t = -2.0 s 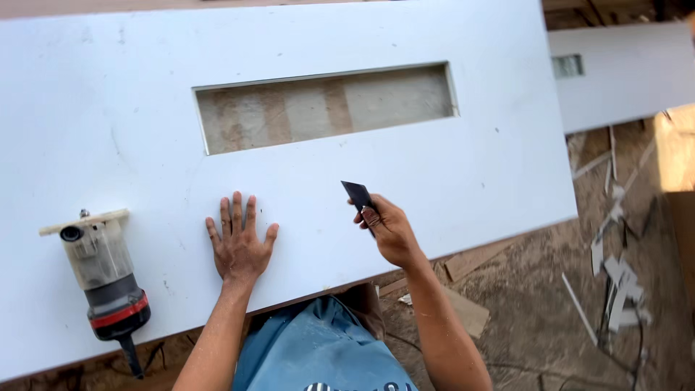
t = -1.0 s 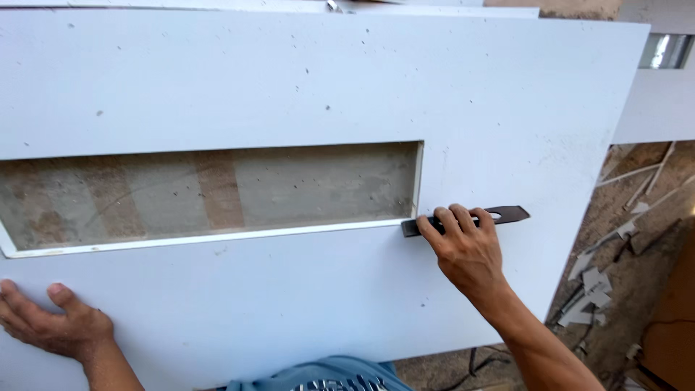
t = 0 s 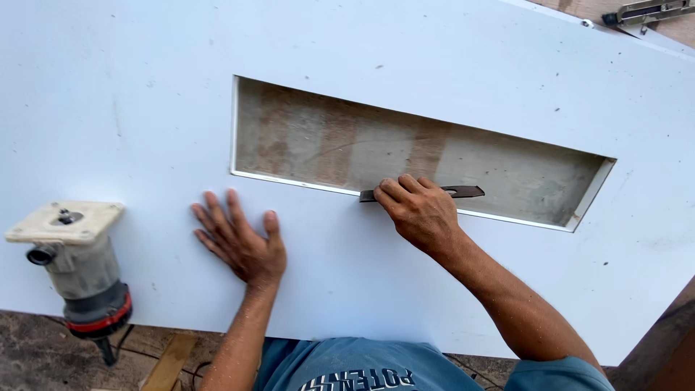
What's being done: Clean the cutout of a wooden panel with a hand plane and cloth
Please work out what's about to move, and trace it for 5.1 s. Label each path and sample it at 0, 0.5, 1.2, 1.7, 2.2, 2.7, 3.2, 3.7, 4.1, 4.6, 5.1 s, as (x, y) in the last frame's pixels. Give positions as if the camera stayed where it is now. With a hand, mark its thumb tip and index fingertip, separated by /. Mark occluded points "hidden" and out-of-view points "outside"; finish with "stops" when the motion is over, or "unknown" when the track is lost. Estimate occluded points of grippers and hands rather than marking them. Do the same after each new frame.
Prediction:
dark metal hand plane blade: (422, 193) (326, 177) (329, 175) (325, 173) (307, 170) (285, 168) (288, 169) (271, 142) (245, 222) (244, 161) (243, 145)
left hand: (273, 212)/(231, 192) (306, 252)/(290, 263) (305, 250)/(293, 261) (217, 213)/(218, 228) (217, 210)/(221, 225) (213, 211)/(217, 224) (217, 212)/(224, 225) (207, 211)/(222, 226) (178, 230)/(197, 243) (189, 235)/(203, 245) (182, 236)/(200, 247)
right hand: (388, 197)/(387, 198) (291, 181)/(290, 183) (294, 180)/(291, 183) (287, 178)/(289, 183) (273, 175)/(273, 179) (251, 171)/(252, 174) (252, 170)/(251, 167) (270, 156)/(263, 124) (236, 192)/(242, 170) (237, 127)/(245, 106) (237, 111)/(246, 87)

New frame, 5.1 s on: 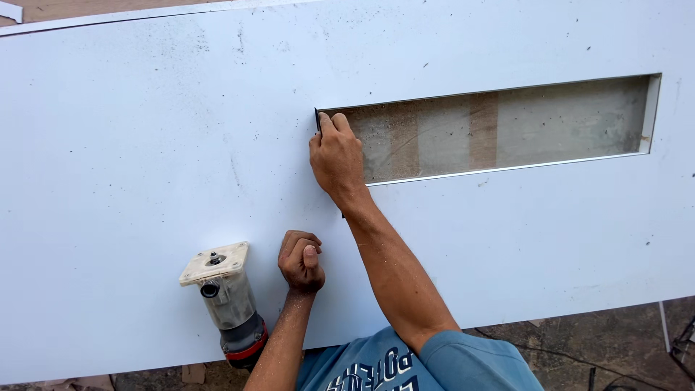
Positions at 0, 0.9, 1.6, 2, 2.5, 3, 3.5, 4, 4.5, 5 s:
dark metal hand plane blade: (329, 163) (468, 117) (447, 109) (371, 110) (372, 120) (606, 156) outside outside outside (633, 86)
left hand: (307, 246)/(318, 257) (313, 244)/(324, 255) (316, 245)/(325, 255) (315, 248)/(324, 253) (322, 251)/(325, 252) (334, 224)/(292, 198) (336, 173)/(277, 163) (334, 172)/(280, 164) (335, 175)/(279, 165) (327, 172)/(282, 161)
right hand: (320, 136)/(320, 115) (416, 120)/(415, 94) (397, 103)/(394, 101) (323, 108)/(323, 104) (324, 114)/(322, 108) (558, 135)/(558, 143) outside/(691, 83) outside/(682, 75) (664, 70)/(647, 84) (586, 77)/(578, 84)

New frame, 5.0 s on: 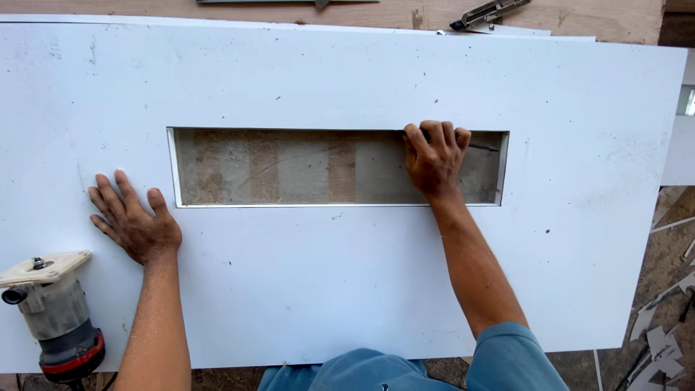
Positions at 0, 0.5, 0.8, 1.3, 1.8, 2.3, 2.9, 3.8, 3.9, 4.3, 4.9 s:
dark metal hand plane blade: (451, 141) (324, 132) (315, 139) (213, 130) (297, 171) (360, 170) (400, 148) (464, 148) (463, 153) (520, 229) (499, 248)
right hand: (410, 127)/(408, 133) (276, 123)/(285, 127) (268, 125)/(274, 131) (171, 125)/(170, 126) (302, 134)/(323, 120) (386, 153)/(396, 145) (429, 138)/(431, 135) (493, 137)/(494, 137) (496, 140)/(496, 141) (542, 204)/(551, 196) (502, 214)/(498, 226)

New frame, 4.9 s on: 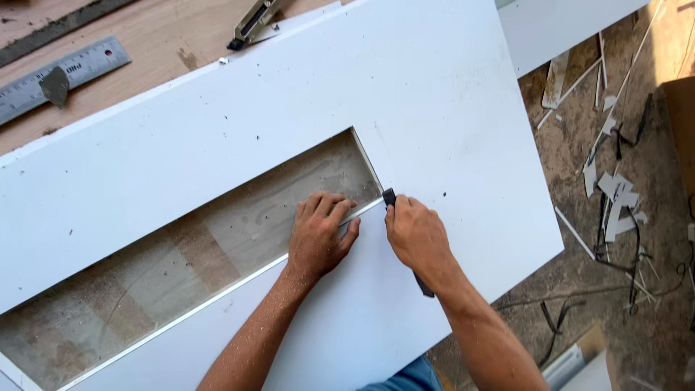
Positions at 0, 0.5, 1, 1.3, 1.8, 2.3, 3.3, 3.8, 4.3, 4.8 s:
dark metal hand plane blade: (408, 242) (402, 227) (388, 201) (371, 178) (370, 178) (397, 182) (469, 190) stops
left hand: (360, 219)/(353, 206) (327, 205)/(327, 190) (182, 116)/(137, 92) (176, 115)/(137, 94) (180, 120)/(139, 96) (217, 135)/(176, 101) (347, 131)/(344, 130) (346, 162)/(336, 154) (358, 147)/(355, 152) (385, 196)/(378, 199)
right hand: (394, 207)/(399, 218) (396, 190)/(399, 199) (382, 186)/(389, 196) (363, 147)/(367, 159) (360, 141)/(363, 156) (387, 149)/(385, 156) (469, 159)/(463, 169) (468, 159)/(461, 169) (469, 159)/(462, 168) (473, 156)/(465, 165)

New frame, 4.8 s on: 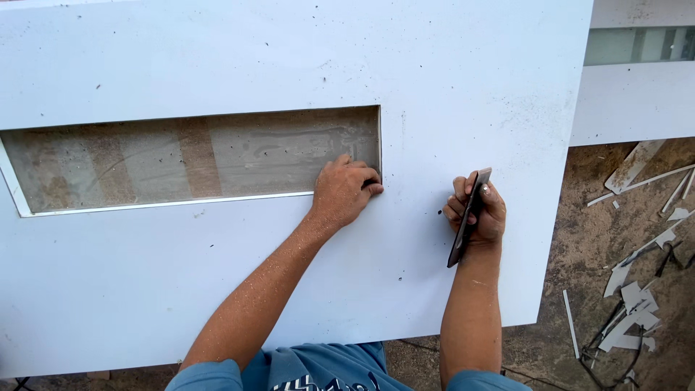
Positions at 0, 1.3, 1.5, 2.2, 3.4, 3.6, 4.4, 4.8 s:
dark metal hand plane blade: (469, 217) outside stops
left hand: (382, 188)/(375, 188) (248, 304)/(236, 327) (217, 348)/(217, 335) (118, 341)/(130, 342) outside (60, 363)/(75, 360) (150, 351)/(160, 344) (263, 306)/(225, 292)
right hand: (484, 189)/(472, 194) (326, 252)/(333, 234) (313, 310)/(316, 288) (207, 320)/(217, 298) (189, 334)/(186, 333) (200, 334)/(203, 339) (338, 351)/(340, 353) (404, 267)/(443, 241)

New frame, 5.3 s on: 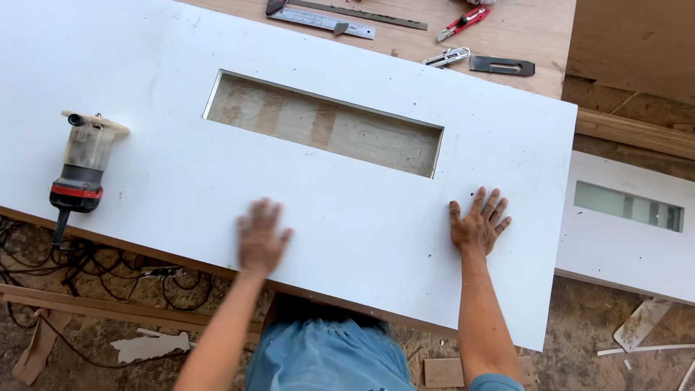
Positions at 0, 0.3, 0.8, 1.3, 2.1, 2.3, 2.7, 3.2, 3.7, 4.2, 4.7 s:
small clear bottle with white cap: hidden outside outside outside outside outside outside (214, 20) (227, 217) (125, 206) (174, 205)
small pale lilac cloth: hidden hidden hidden hidden outside outside outside outside (145, 154) (152, 154) (179, 203)
left hand: (291, 229)/(276, 201) (230, 219)/(207, 194) (180, 237)/(190, 217) (8, 148)/(17, 143) outside outside outside outside (151, 221)/(175, 189) (113, 210)/(114, 200) (153, 216)/(159, 190)
right hand: (454, 201)/(486, 189) (439, 213)/(466, 200) (199, 248)/(197, 216) (229, 176)/(254, 158) outside outside outside (159, 9)/(184, 4) (193, 226)/(220, 215) (172, 180)/(162, 160) (194, 216)/(205, 208)

